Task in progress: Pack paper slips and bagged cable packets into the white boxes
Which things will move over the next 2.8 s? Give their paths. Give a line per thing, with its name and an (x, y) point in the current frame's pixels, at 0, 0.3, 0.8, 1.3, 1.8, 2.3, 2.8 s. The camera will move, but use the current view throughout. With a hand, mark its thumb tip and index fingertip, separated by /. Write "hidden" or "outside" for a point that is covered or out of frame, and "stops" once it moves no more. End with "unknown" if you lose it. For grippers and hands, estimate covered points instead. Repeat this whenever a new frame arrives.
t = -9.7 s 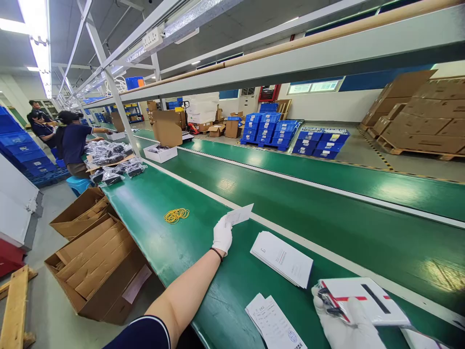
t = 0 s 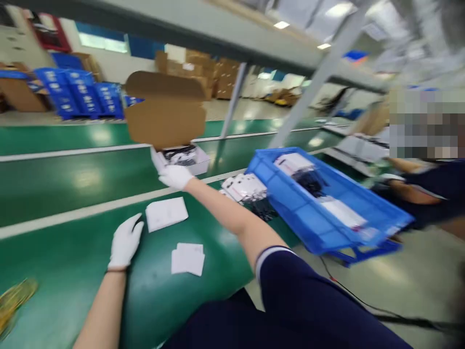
large white paper slip: hidden (164, 214) (167, 203) (125, 241) (138, 242) (189, 236) (173, 236)
small white printed card: (190, 259) (190, 259) (190, 259) (190, 260) (192, 258) (188, 248) (161, 248)
left hand: (138, 225)/(137, 218) (136, 227)/(135, 220) (125, 236)/(115, 226) (114, 258)/(113, 259) (128, 259)/(126, 255) (187, 253)/(182, 246) (170, 250)/(164, 242)
right hand: (161, 181)/(161, 183) (177, 215)/(180, 193) (185, 200)/(185, 198) (195, 260)/(194, 248) (196, 250)/(197, 252) (191, 240)/(193, 244) (230, 200)/(226, 199)

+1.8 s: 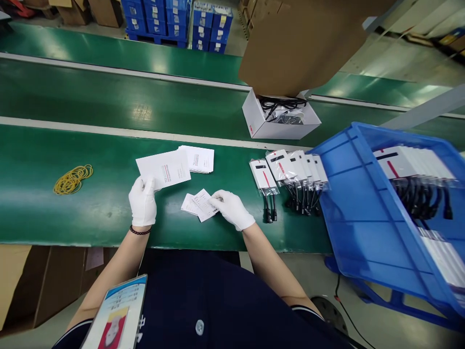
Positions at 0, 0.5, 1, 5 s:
large white paper slip: (164, 170) (210, 185) (195, 178) (131, 208)
small white printed card: (205, 205) (203, 194) (178, 182) hidden
bagged white cable packet: (262, 174) (262, 174) (271, 168) (244, 151)
left hand: (151, 177)/(152, 174) (201, 197)/(199, 190) (186, 187)/(184, 179) (122, 222)/(122, 220)
right hand: (211, 200)/(211, 202) (209, 189)/(210, 193) (273, 170)/(268, 168) (248, 152)/(236, 157)

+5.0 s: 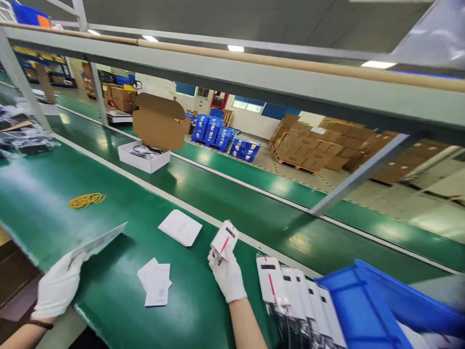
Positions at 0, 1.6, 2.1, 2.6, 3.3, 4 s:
large white paper slip: (98, 242) (158, 167) (184, 161) hidden hidden hidden
bagged white cable packet: (225, 240) hidden (230, 247) (207, 203) (188, 168) hidden
left hand: (79, 252)/(83, 250) (151, 169)/(153, 170) (179, 178)/(178, 179) (174, 202)/(177, 194) (159, 212)/(163, 211) (159, 212)/(162, 210)

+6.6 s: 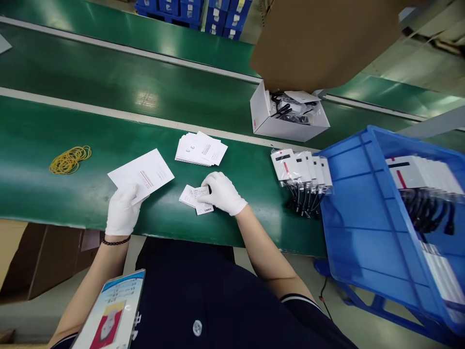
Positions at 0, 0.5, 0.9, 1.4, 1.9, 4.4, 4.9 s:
large white paper slip: hidden (193, 187) (199, 194) (195, 193) (171, 175) (172, 188) (233, 238)
small white printed card: (203, 200) (212, 199) (200, 200) (191, 205) (169, 186) hidden hidden
small white printed card: hidden hidden hidden hidden (212, 188) (201, 198) (201, 198)
bagged white cable packet: (284, 166) (284, 166) (284, 166) (284, 166) (284, 166) (163, 159) (224, 201)
right hand: (201, 199)/(204, 189) (214, 181)/(212, 184) (206, 193)/(200, 184) (195, 198)/(189, 196) (216, 183)/(215, 180) (241, 188)/(212, 193) (249, 215)/(224, 178)

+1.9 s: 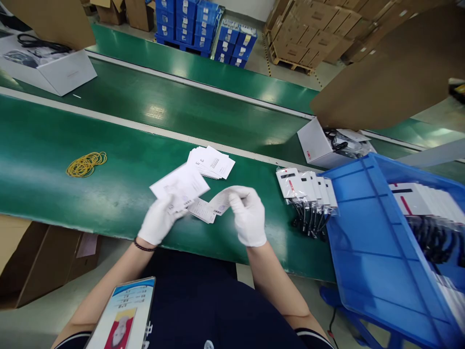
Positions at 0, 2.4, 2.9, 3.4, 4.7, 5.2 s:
large white paper slip: (179, 185) (189, 197) (243, 253) (196, 162) hidden (194, 95)
small white printed card: (222, 201) (207, 209) stops
bagged white cable packet: (289, 183) (183, 171) (239, 223) (266, 175) (262, 176) (261, 176)
left hand: (173, 195)/(176, 189) (211, 198)/(212, 188) (248, 248)/(249, 231) (187, 171)/(187, 164) unknown
right hand: (225, 196)/(224, 193) (251, 202)/(221, 205) (260, 230)/(234, 192) (263, 181)/(248, 180) (259, 173)/(249, 178) (260, 173)/(247, 178)

